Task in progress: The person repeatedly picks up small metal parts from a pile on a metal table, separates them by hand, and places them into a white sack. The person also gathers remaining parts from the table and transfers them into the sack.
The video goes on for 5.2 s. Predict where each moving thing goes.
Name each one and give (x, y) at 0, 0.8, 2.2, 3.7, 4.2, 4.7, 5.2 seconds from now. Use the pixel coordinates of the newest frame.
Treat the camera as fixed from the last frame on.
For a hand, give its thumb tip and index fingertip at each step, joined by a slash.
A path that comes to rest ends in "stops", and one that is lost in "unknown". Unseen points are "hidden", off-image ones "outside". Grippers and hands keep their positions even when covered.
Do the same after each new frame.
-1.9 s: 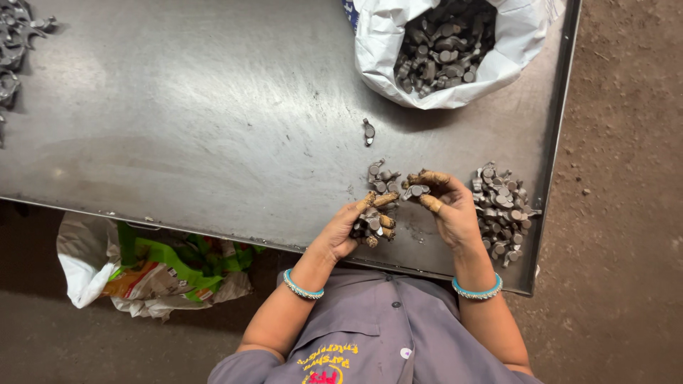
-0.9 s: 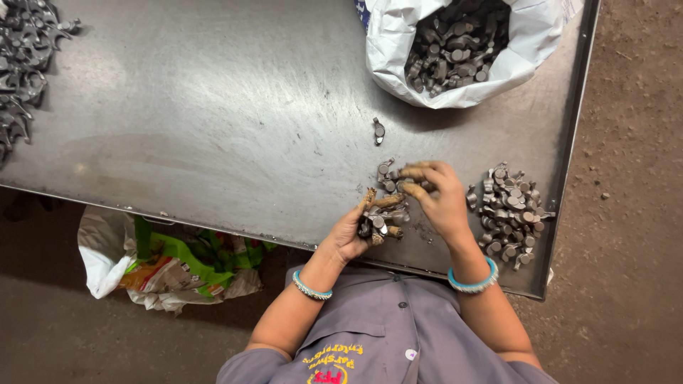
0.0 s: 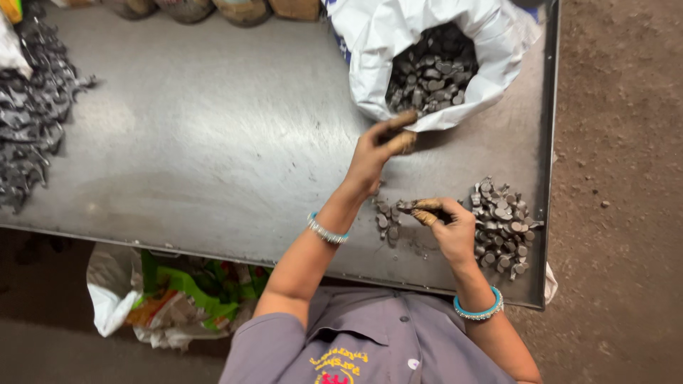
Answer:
small bunch of metal parts: (387, 221) (387, 221) (387, 221) (387, 221) (370, 222) (354, 218) (369, 226)
left hand: (412, 135)/(414, 112) (388, 228)/(389, 225) (387, 218)/(388, 210) (386, 221)/(383, 202) (370, 207)/(391, 216) (376, 216)/(377, 207) (403, 234)/(398, 223)
right hand: (418, 212)/(420, 203) (415, 227)/(413, 222) (439, 232)/(434, 218) (432, 225)/(425, 218) (408, 224)/(404, 211) (407, 206)/(401, 195) (425, 218)/(425, 208)

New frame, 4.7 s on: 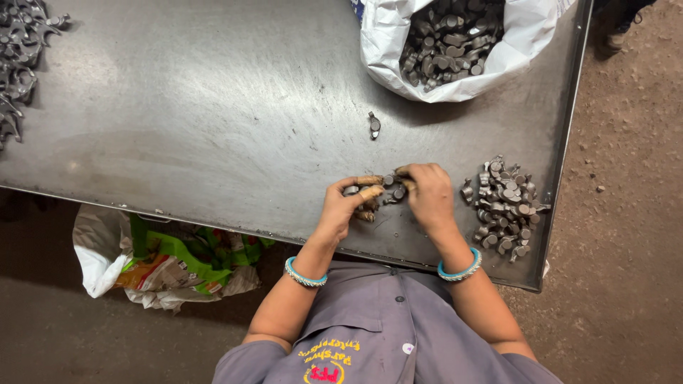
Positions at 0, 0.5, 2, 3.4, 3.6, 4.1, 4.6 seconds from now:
single small metal part: (375, 125) (375, 125) (375, 125) (375, 125) (375, 125) (374, 123) (396, 167)
small bunch of metal parts: (368, 196) (384, 206) (376, 209) (365, 198) (369, 201) (347, 188) (352, 191)
left hand: (377, 191)/(378, 181) (403, 210)/(399, 198) (392, 203)/(390, 203) (358, 179)/(368, 185) (362, 184)/(378, 187) (332, 165)/(355, 163) (338, 169)/(351, 172)
right hand: (409, 181)/(404, 170) (427, 194)/(428, 185) (417, 195)/(412, 180) (434, 195)/(424, 190) (425, 194)/(414, 188) (362, 139)/(377, 109) (398, 173)/(401, 156)

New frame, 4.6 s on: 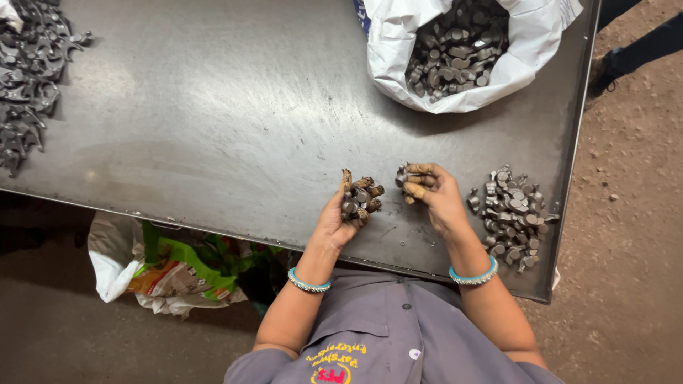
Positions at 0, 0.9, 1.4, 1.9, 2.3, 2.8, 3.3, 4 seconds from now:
white sack of metal parts: (462, 48) (462, 48) (462, 48) (462, 48) (458, 29) outside outside outside
small bunch of metal parts: (359, 199) (388, 205) (437, 67) hidden hidden hidden hidden hidden
left hand: (345, 178)/(358, 181) (380, 182)/(400, 186) (416, 29)/(450, 29) (424, 105)/(406, 108) (408, 85)/(399, 111) outside outside/(424, 2) (341, 184)/(351, 179)
right hand: (405, 182)/(407, 165) (409, 206)/(412, 192) (433, 193)/(435, 179) (466, 159)/(489, 134) (483, 78)/(461, 109) outside outside (437, 221)/(444, 208)

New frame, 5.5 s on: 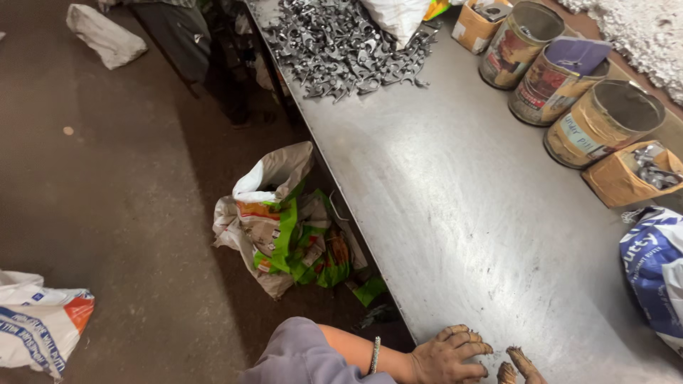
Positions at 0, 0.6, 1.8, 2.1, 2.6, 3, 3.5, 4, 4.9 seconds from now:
left hand: (481, 383)/(484, 374) (481, 374)/(474, 357) outside outside outside/(483, 379) outside outside outside outside
right hand: (499, 332)/(509, 330) (492, 348)/(500, 339) (501, 352)/(490, 329) outside/(468, 361) outside outside outside outside outside

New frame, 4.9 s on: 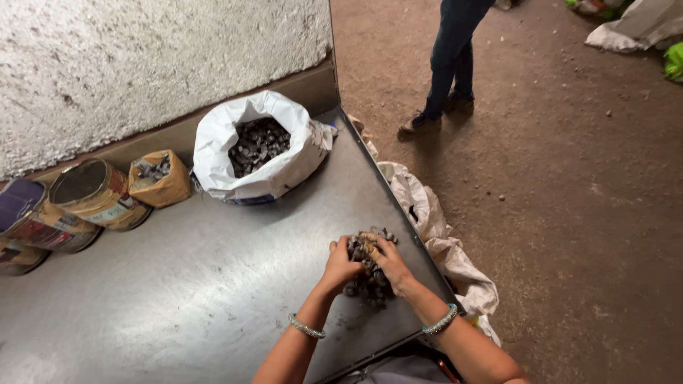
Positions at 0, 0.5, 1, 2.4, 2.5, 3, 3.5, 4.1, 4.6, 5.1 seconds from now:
pile of small metal parts: (369, 269) (375, 271) (377, 277) (363, 278) (363, 278) (363, 278) (363, 278) (369, 287) (373, 286) (369, 271)
handful of small metal parts: hidden (372, 252) (383, 263) (480, 269) (474, 273) hidden hidden hidden hidden hidden
left hand: (365, 263)/(357, 233) (381, 269)/(362, 236) (383, 278)/(379, 242) (359, 347)/(354, 327) (359, 351)/(353, 330) (369, 343)/(365, 321) (379, 330)/(348, 289) (368, 303)/(338, 246) (369, 298)/(356, 239) (375, 276)/(358, 242)
right hand: (361, 241)/(358, 227) (371, 231)/(359, 225) (394, 236)/(369, 230) (498, 242)/(482, 228) (485, 243)/(468, 234) (427, 261)/(428, 249) (402, 236)/(403, 219) (378, 299)/(366, 259) (394, 314)/(369, 251) (371, 271)/(354, 247)

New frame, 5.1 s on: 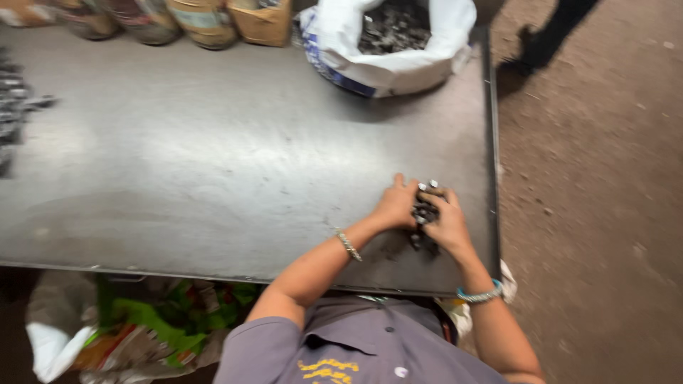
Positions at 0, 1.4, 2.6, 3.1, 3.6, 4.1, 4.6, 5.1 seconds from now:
pile of small metal parts: (425, 215) (407, 220) (412, 221) (403, 228) (398, 226) (398, 224) (391, 218) (407, 229)
handful of small metal parts: hidden hidden (424, 192) (435, 226) (539, 253) hidden hidden hidden
left hand: (419, 222)/(421, 183) (398, 258)/(407, 233) (398, 244)/(404, 206) (391, 237)/(402, 206) (380, 230)/(395, 206) (378, 229)/(394, 205) (375, 221)/(388, 199) (389, 243)/(406, 211)
right hand: (421, 216)/(419, 186) (569, 251)/(553, 240) (417, 212)/(413, 181) (428, 233)/(436, 216) (521, 239)/(530, 237) (418, 250)/(440, 219) (400, 234)/(407, 221) (432, 212)/(409, 210)

